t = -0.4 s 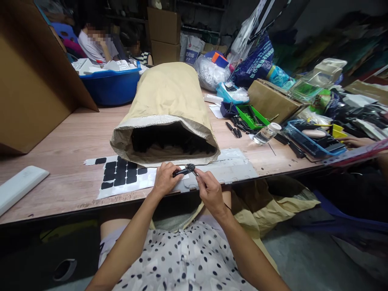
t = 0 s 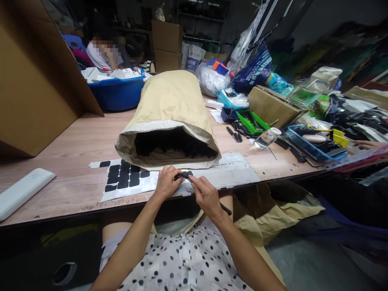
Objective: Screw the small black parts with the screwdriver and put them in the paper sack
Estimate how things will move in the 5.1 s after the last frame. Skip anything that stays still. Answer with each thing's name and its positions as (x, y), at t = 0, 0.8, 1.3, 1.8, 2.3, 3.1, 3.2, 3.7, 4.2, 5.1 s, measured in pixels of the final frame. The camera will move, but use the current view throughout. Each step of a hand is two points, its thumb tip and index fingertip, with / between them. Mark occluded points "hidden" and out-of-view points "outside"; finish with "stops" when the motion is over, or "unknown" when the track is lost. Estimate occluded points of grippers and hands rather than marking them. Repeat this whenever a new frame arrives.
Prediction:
small hammer with black handle: (207, 193) (216, 178) (216, 178) (216, 178) (215, 178) (213, 182) (211, 184) (208, 187) (210, 183) (216, 177)
small black pen-like part: (180, 175) (193, 212) hidden hidden hidden hidden hidden hidden hidden hidden
small black pen-like part: hidden hidden hidden hidden hidden (183, 172) (183, 173) (182, 172) (184, 173) (193, 186)
left hand: (182, 177)/(183, 176) (188, 210)/(191, 211) (177, 219)/(181, 211) (160, 159)/(160, 159) (148, 154)/(146, 147) (182, 175)/(184, 172) (182, 175)/(184, 172) (183, 175)/(185, 172) (183, 176)/(184, 168) (189, 189)/(192, 188)
right hand: (195, 182)/(187, 175) (203, 169)/(201, 165) (203, 169)/(200, 165) (203, 169)/(200, 165) (202, 169)/(200, 165) (205, 172)/(200, 165) (202, 174)/(196, 167) (197, 176)/(190, 169) (198, 171)/(193, 165) (204, 167)/(200, 162)

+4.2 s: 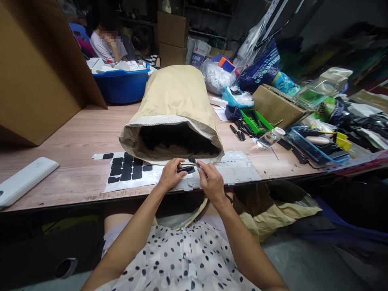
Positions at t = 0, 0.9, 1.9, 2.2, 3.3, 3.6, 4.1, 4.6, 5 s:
small hammer with black handle: (210, 179) (216, 174) (216, 175) (216, 175) (215, 174) (215, 174) (212, 185) (208, 190) (221, 173)
small black pen-like part: (185, 169) (194, 182) hidden hidden hidden hidden hidden hidden hidden
left hand: (184, 172)/(185, 164) (190, 184)/(193, 184) (161, 133)/(155, 132) (163, 138)/(159, 135) (184, 177)/(185, 170) (185, 174)/(185, 172) (184, 174)/(185, 171) (185, 174)/(185, 172) (186, 175)/(187, 174)
right hand: (200, 168)/(195, 161) (205, 164)/(201, 159) (204, 165)/(201, 159) (204, 165)/(201, 160) (204, 164)/(201, 159) (204, 163)/(202, 160) (203, 176)/(196, 168) (197, 178)/(190, 170) (209, 164)/(206, 162)

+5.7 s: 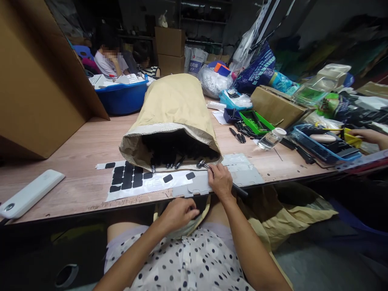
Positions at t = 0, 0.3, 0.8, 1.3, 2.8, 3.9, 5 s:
small hammer with black handle: (222, 179) (222, 180) (223, 179) (214, 194) (222, 180) (221, 180) (211, 191)
left hand: (195, 212)/(196, 214) (180, 166)/(179, 166) (184, 182)/(184, 181) (184, 182)/(185, 179) (186, 185)/(187, 182) (153, 164)/(151, 166) (185, 178)/(186, 177)
right hand: (209, 170)/(207, 166) (209, 170)/(207, 167) (208, 169)/(207, 167) (204, 182)/(198, 175) (208, 169)/(205, 165) (207, 169)/(205, 166) (201, 180)/(194, 175)

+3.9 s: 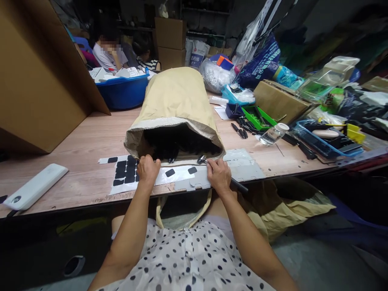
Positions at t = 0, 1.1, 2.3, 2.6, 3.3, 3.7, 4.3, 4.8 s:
small hammer with black handle: (222, 175) (213, 185) (222, 173) (222, 174) (222, 174) (221, 174) (219, 179) (215, 185)
small black pen-like part: hidden (187, 171) (188, 171) (198, 201) hidden hidden hidden hidden
small black pen-like part: hidden hidden hidden hidden hidden (180, 165) (188, 170) (187, 171)
left hand: (155, 159)/(152, 161) (187, 173)/(188, 171) (186, 173)/(187, 171) (195, 202)/(196, 199) (169, 155)/(168, 152) (178, 165)/(179, 163) (186, 172)/(188, 170) (187, 173)/(188, 170)
right hand: (209, 164)/(206, 161) (202, 174)/(196, 169) (208, 164)/(205, 160) (208, 164)/(206, 160) (208, 164)/(205, 160) (207, 164)/(205, 161) (208, 166)/(202, 162) (200, 171)/(195, 166)

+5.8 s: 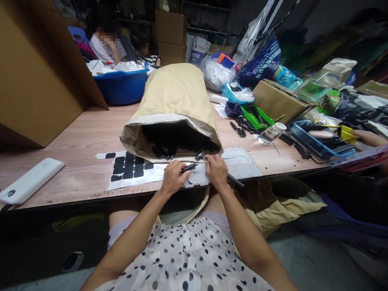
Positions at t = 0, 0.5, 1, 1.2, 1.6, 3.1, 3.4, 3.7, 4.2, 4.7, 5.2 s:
small hammer with black handle: (220, 171) (220, 171) (220, 171) (220, 171) (220, 171) (211, 186) (218, 174) (222, 170) stops
small black pen-like part: hidden hidden (163, 155) (159, 156) (184, 165) (185, 167) (188, 168) (188, 168) hidden hidden hidden
left hand: (188, 171)/(189, 170) (182, 199)/(179, 203) (159, 159)/(166, 153) (154, 158)/(159, 154) (180, 168)/(183, 164) (187, 171)/(188, 165) (188, 171)/(189, 166) (188, 170)/(189, 168) (182, 208)/(186, 205) (194, 195)/(191, 201) (173, 154)/(173, 154)
right hand: (207, 161)/(204, 157) (208, 161)/(204, 157) (207, 161)/(204, 157) (207, 161)/(204, 157) (207, 161)/(203, 157) (196, 171)/(191, 167) (205, 162)/(201, 158) (209, 160)/(205, 156) stops

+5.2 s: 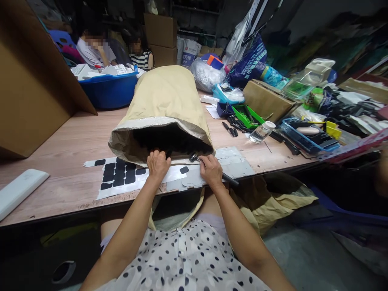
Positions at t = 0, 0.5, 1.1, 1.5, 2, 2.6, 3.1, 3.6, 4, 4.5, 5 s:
small hammer with black handle: (214, 171) (214, 171) (207, 185) (204, 187) (214, 171) stops
small black pen-like part: hidden (180, 171) (181, 172) (180, 173) (189, 181) hidden hidden hidden hidden hidden hidden
left hand: (167, 157)/(167, 158) (180, 174)/(182, 171) (181, 174)/(182, 172) (181, 174)/(183, 172) (188, 186)/(189, 183) (193, 200)/(191, 205) unknown
right hand: (202, 162)/(197, 158) (202, 161)/(198, 159) (197, 172)/(190, 169) (193, 173)/(186, 170) (201, 162)/(198, 159) stops

